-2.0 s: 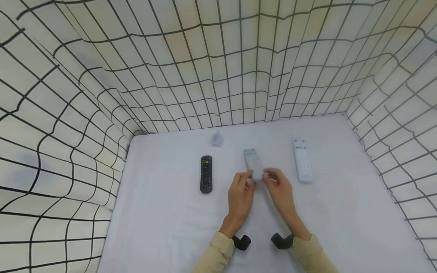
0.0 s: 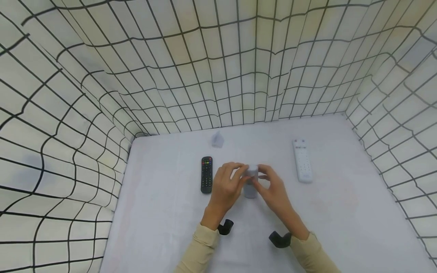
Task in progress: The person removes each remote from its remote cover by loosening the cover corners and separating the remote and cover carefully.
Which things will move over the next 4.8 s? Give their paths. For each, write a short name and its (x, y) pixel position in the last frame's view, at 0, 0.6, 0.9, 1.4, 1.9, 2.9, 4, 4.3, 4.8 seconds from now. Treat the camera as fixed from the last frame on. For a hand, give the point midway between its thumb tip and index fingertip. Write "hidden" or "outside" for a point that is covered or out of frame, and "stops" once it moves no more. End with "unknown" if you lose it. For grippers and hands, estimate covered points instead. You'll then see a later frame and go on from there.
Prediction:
long white remote control: (251, 182) (249, 191) (253, 193) (253, 196) (255, 202) (258, 209) (253, 195) (250, 194) (247, 193)
translucent remote cover: (251, 182) (249, 191) (253, 193) (253, 196) (255, 202) (258, 209) (253, 195) (250, 194) (247, 193)
left hand: (240, 170) (231, 166) (230, 163) (229, 165) (234, 166) (242, 176) stops
right hand: (245, 174) (239, 175) (240, 174) (240, 179) (245, 183) (250, 191) (245, 179) stops

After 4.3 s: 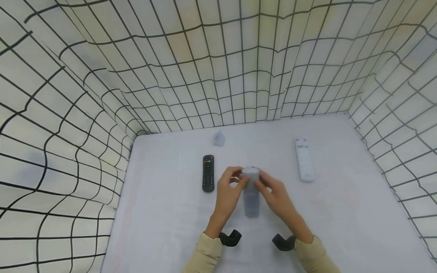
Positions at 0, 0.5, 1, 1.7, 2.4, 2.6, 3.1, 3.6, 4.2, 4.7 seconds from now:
long white remote control: (251, 193) (249, 192) (250, 197) (251, 200) (255, 196) (254, 195) (251, 188) stops
translucent remote cover: (251, 193) (249, 192) (250, 197) (251, 200) (255, 195) (254, 193) (251, 187) stops
left hand: (239, 172) (241, 173) (240, 173) (241, 175) (244, 181) (244, 180) (243, 179) (242, 180) (236, 173) (238, 174)
right hand: (245, 175) (246, 174) (248, 175) (252, 173) (258, 169) (256, 170) (252, 173) stops

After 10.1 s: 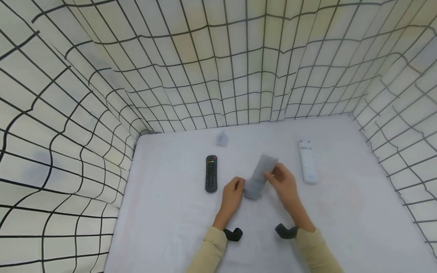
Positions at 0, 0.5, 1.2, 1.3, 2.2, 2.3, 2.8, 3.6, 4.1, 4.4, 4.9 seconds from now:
long white remote control: (261, 176) (267, 170) (269, 167) (268, 167) (269, 169) (269, 170) (271, 168) (276, 163) (278, 162) stops
translucent remote cover: (253, 189) (254, 181) (253, 176) (253, 176) (254, 178) (254, 178) (255, 176) (258, 172) stops
right hand: (257, 169) (267, 163) (269, 159) (270, 159) (272, 158) (273, 158) (276, 155) (281, 149) (282, 149) stops

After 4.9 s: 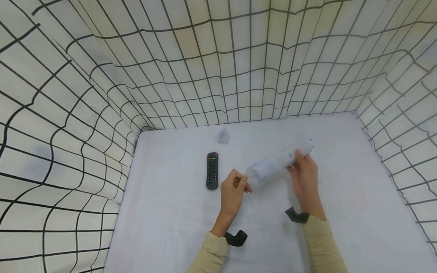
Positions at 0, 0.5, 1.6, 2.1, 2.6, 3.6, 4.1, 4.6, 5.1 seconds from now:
long white remote control: (282, 159) (283, 163) (270, 173) (257, 179) (245, 191) (247, 196) (249, 199) (249, 201) (250, 204)
translucent remote cover: (261, 171) (259, 170) (244, 165) (233, 162) (231, 163) (229, 166) stops
left hand: (239, 177) (237, 173) (226, 163) (217, 161) (214, 157) (212, 159) stops
right hand: (288, 146) (287, 152) (277, 170) (261, 181) (246, 196) (246, 201) (249, 204) (249, 205) (250, 207)

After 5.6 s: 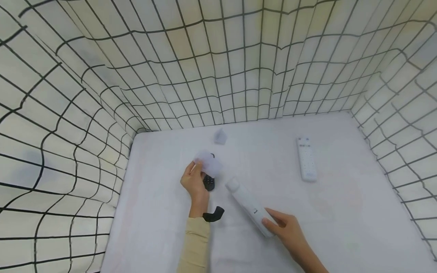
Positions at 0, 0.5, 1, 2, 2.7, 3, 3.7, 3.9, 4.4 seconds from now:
long white remote control: (251, 208) (258, 206) (270, 206) (275, 205) (276, 202) (274, 197) (267, 179) (260, 176) (255, 177)
translucent remote cover: (210, 165) (215, 158) (236, 146) (249, 142) stops
left hand: (192, 160) (197, 153) (221, 141) (235, 138) (231, 139) (229, 137) (240, 161) (244, 165) (239, 164)
right hand: (253, 212) (261, 211) (272, 212) (277, 211) (278, 208) (277, 202) (267, 189) (262, 187) (253, 189)

